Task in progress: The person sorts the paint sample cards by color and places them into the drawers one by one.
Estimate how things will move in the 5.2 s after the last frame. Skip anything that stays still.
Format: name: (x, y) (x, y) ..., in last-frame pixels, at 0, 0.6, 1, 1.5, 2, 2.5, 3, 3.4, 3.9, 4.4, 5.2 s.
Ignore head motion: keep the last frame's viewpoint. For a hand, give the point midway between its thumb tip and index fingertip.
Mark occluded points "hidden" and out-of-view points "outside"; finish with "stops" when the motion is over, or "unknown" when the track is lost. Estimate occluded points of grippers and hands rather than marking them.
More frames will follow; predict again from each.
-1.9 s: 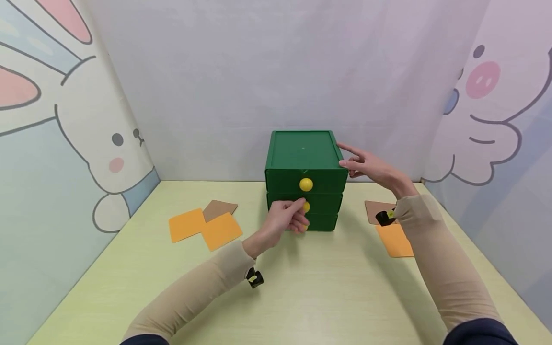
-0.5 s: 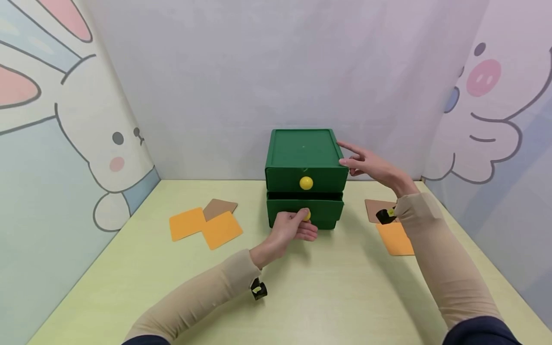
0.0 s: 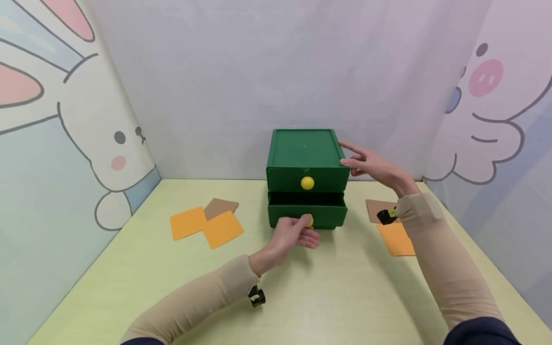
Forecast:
green middle drawer with yellow knob: (308, 213) (307, 216) (307, 220) (308, 224) (308, 228) (308, 231) (312, 233) stops
orange paint sample card: (223, 229) (223, 229) (223, 229) (223, 229) (223, 229) (223, 229) (223, 229) (223, 229) (223, 229) (226, 229) (240, 215)
left hand: (315, 225) (316, 232) (317, 237) (318, 247) (320, 258) (319, 262) (326, 280) (285, 210) (235, 223) (231, 225) (243, 219)

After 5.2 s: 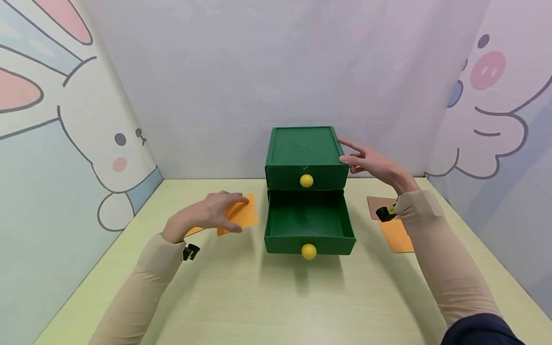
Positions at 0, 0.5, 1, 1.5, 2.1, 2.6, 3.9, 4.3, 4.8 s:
orange paint sample card: (239, 215) (257, 214) (279, 212) (288, 213) (300, 224) stops
orange paint sample card: (194, 230) (194, 230) (194, 230) (194, 230) (194, 230) (194, 221) (194, 220) (197, 220) (209, 214)
left hand: (243, 219) (263, 219) (285, 218) (296, 218) (232, 201) (198, 222) (198, 217) (200, 216) (213, 212)

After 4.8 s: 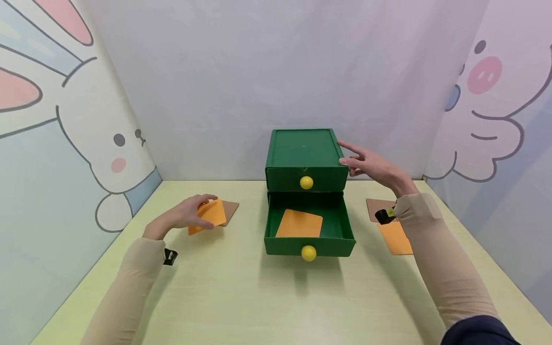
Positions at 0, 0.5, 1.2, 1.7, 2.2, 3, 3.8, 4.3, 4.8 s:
orange paint sample card: (208, 216) (222, 213) (245, 211) (265, 210) (284, 212) (297, 226) stops
left hand: (212, 214) (227, 213) (250, 214) (270, 217) (289, 219) (291, 179) (269, 151) stops
right hand: (341, 150) (341, 150) (341, 151) (341, 151) (341, 151) (343, 150) (400, 230) (405, 242) (405, 244)

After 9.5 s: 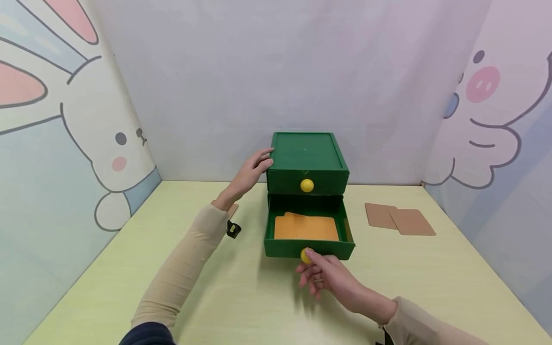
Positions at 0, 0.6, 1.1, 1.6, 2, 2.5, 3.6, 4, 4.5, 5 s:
green middle drawer with yellow knob: (309, 241) (308, 238) (308, 234) (309, 230) (308, 225) (307, 220) (306, 209) (306, 206) stops

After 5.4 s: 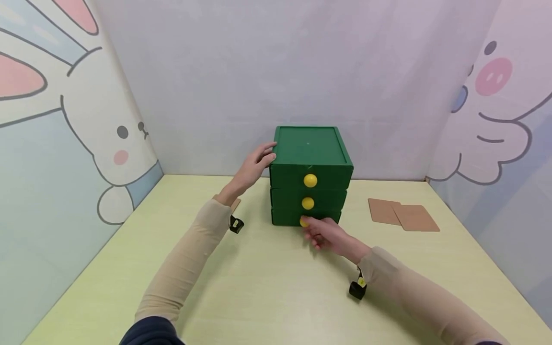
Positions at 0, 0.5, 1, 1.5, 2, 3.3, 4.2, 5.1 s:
green bottom drawer with yellow knob: (305, 218) (305, 219) (306, 220) (307, 224) (307, 228) (308, 236) stops
right hand: (303, 230) (302, 230) (302, 234) (303, 240) (303, 247) (305, 266) (317, 276) (412, 218)

